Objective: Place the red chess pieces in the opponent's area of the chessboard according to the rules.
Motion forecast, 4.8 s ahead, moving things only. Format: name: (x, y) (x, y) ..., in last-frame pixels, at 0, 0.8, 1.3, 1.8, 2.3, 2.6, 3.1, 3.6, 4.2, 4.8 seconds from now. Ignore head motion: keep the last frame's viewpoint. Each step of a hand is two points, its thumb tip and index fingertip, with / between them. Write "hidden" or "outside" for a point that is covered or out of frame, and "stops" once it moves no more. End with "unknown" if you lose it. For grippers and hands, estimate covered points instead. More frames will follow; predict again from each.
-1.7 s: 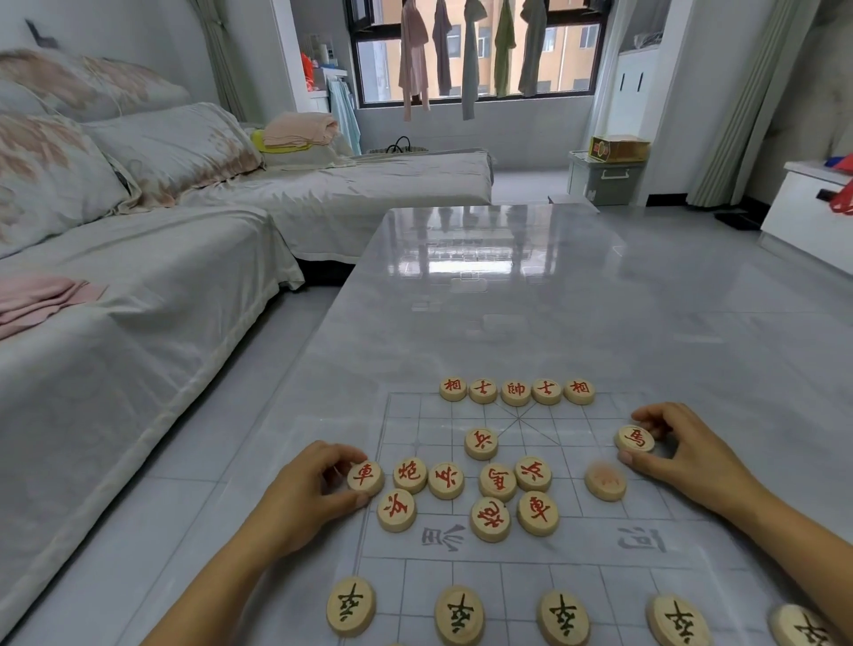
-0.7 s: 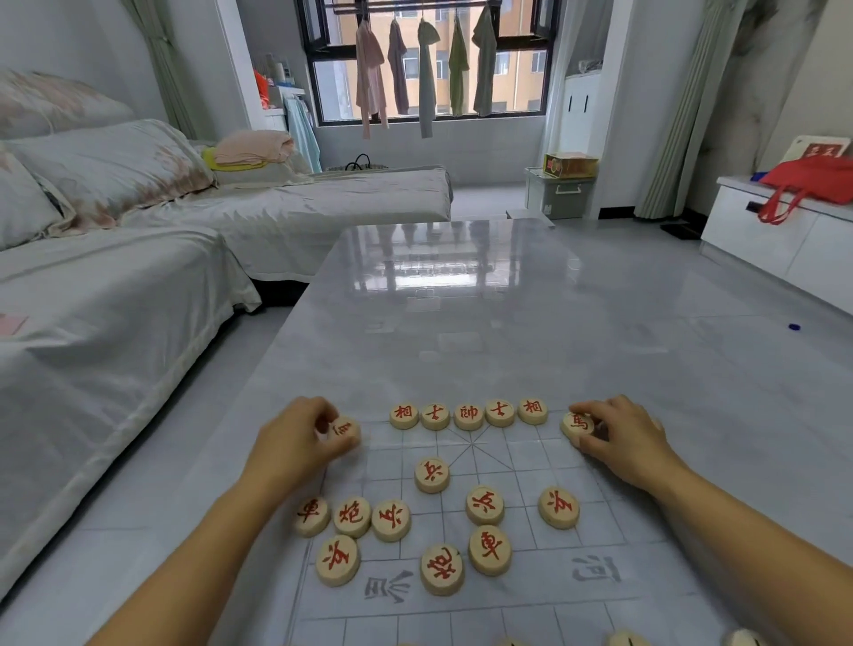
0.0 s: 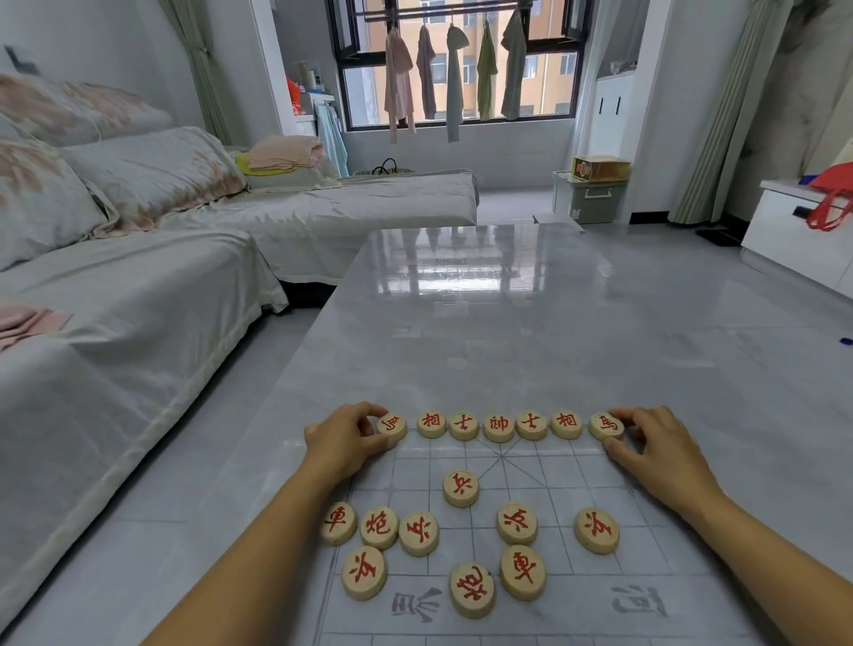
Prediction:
red chariot chess piece: (337, 522) (337, 522) (337, 522) (337, 522) (337, 522) (337, 522) (341, 532) (349, 536) (349, 535) (352, 548)
red chariot chess piece: (522, 570) (522, 570) (522, 570) (522, 570) (522, 570) (522, 570) (523, 565) (540, 575) (520, 580) (522, 578)
red soldier chess piece: (364, 571) (364, 571) (364, 571) (364, 571) (364, 571) (364, 571) (364, 571) (403, 601) stops
left hand: (395, 425)/(387, 406) (395, 423)/(388, 400) (397, 418)/(392, 398) (399, 421)/(392, 398) (385, 415)/(374, 397) (348, 459)/(352, 445) (347, 541)/(347, 494) (372, 577)/(365, 511) (355, 560)/(350, 492) (367, 574)/(358, 515)
right hand: (603, 440)/(607, 413) (598, 431)/(605, 412) (598, 430)/(607, 411) (598, 431)/(607, 410) (609, 427)/(622, 404) (632, 424)/(625, 417) (518, 589)/(497, 518) (527, 606)/(516, 548) (506, 610)/(505, 556) (507, 612)/(504, 553)

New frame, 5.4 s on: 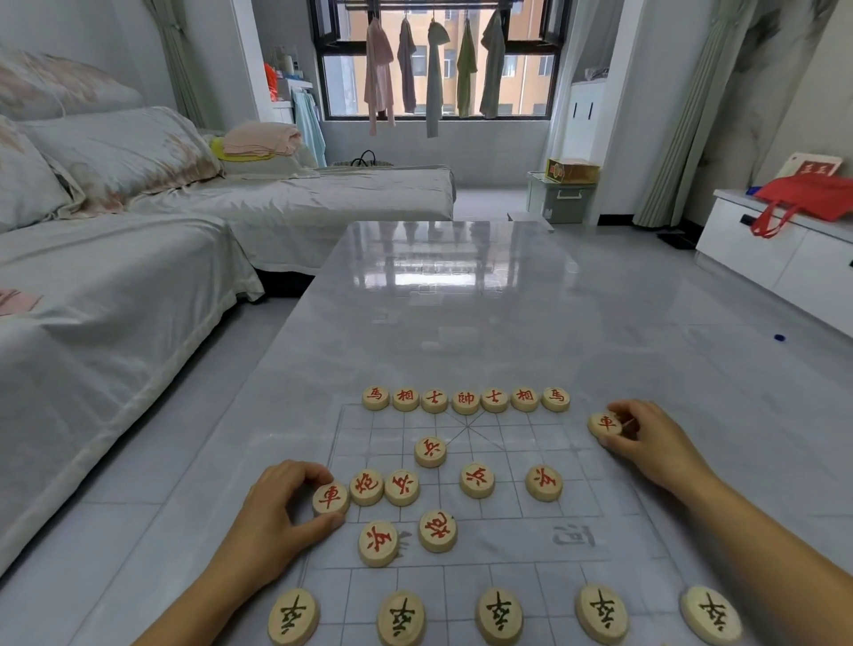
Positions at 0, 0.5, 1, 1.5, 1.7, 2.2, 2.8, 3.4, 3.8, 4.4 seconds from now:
red chariot chess piece: (331, 499) (328, 497) (330, 417) (344, 401) stops
red chariot chess piece: (605, 426) (587, 399) stops
left hand: (342, 514)/(334, 482) (343, 521)/(334, 474) (342, 416)/(331, 396) (349, 402)/(334, 385) (352, 402)/(335, 379) (352, 397)/(338, 380) (348, 403)/(331, 379) (343, 434)/(339, 418) (378, 512)/(365, 461) (364, 489)/(362, 452)
right hand: (595, 432)/(605, 410) (584, 409)/(591, 382) (586, 408)/(593, 388) (586, 409)/(594, 388) (585, 409)/(593, 388) (586, 411)/(592, 390) (584, 412)/(594, 387) (597, 402)/(604, 380) (610, 397)/(609, 379) (424, 456)/(409, 434)

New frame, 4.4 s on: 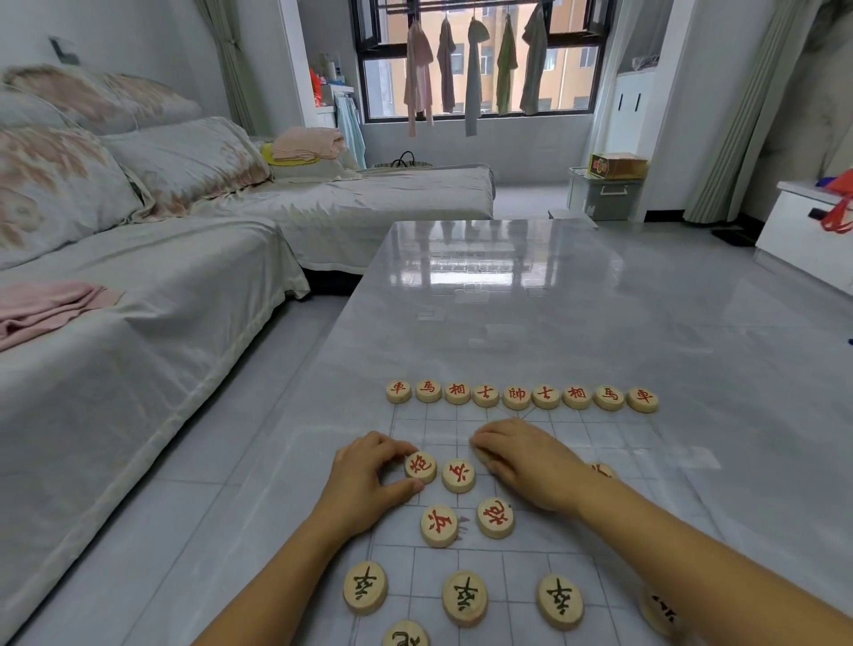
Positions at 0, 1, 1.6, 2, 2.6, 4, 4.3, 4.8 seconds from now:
red cannon chess piece: (420, 468) (421, 439) stops
red cannon chess piece: (494, 517) (622, 430) (619, 447) (632, 433) (630, 447) stops
left hand: (423, 475)/(419, 441) (426, 443)/(416, 423) (429, 450)/(417, 424) (426, 445)/(422, 421) (423, 444)/(421, 416) (426, 440)/(420, 406) (428, 444)/(414, 406) (407, 423)/(397, 408)
right hand: (479, 446)/(463, 426) (612, 434)/(611, 415) (613, 460)/(614, 430) (621, 437)/(632, 417) (604, 449)/(625, 430) (604, 454)/(625, 434) (621, 434)/(626, 422) (635, 431)/(625, 424)

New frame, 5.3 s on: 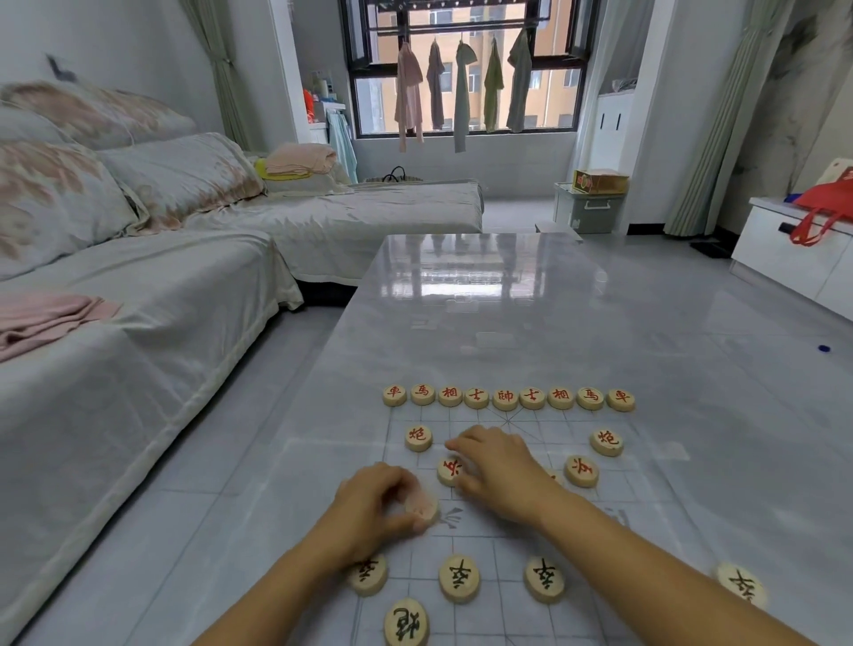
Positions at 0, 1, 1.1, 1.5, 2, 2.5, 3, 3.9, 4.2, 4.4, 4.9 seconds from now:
red soldier chess piece: (420, 506) (384, 470) stops
red soldier chess piece: (550, 480) (550, 480) (550, 480) (550, 480) (550, 480) (550, 480) (550, 480) (550, 480) (550, 480) (548, 484) (624, 483)
left hand: (429, 513)/(423, 482) (391, 470)/(386, 443) (393, 465)/(388, 437) (398, 467)/(384, 446) (396, 466)/(380, 446) (391, 461)/(380, 440) (393, 463)/(379, 441) (392, 456)/(372, 436) (393, 458)/(373, 438) (388, 460)/(369, 438) (400, 452)/(382, 425)
right hand: (452, 463)/(440, 431) (441, 476)/(451, 452) (439, 469)/(448, 446) (438, 469)/(449, 443) (438, 470)/(448, 443) (440, 468)/(451, 442) (442, 471)/(449, 435) (555, 409)/(552, 406) (551, 481)/(543, 444) (535, 484)/(528, 445) (610, 482)/(607, 448)

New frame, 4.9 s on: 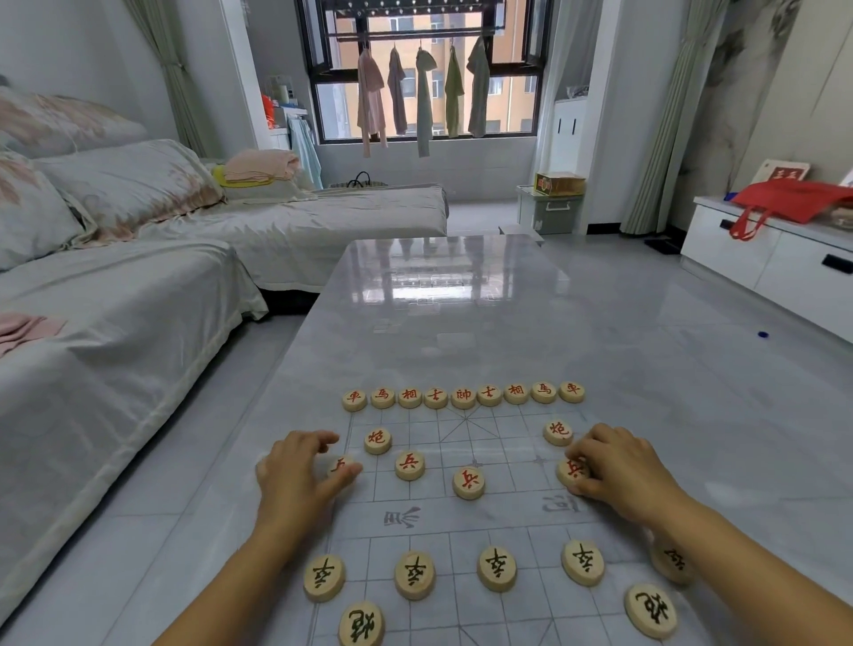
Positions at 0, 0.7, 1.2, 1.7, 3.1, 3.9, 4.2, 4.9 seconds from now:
red soldier chess piece: (468, 482) (477, 465) stops
red soldier chess piece: (573, 470) (539, 458) stops
red soldier chess piece: hidden hidden hidden hidden (633, 450) (609, 454) stops
left hand: (356, 456)/(339, 430) (480, 457)/(473, 432) (479, 451)/(475, 428) (479, 451)/(476, 425) (322, 459)/(309, 458) (330, 469)/(313, 452) (341, 484)/(327, 449) (342, 482)/(327, 447)
right hand: (560, 470)/(557, 438) (526, 457)/(525, 426) (526, 458)/(526, 424) (536, 452)/(541, 425) (623, 458)/(614, 431) (600, 462)/(607, 440) stops

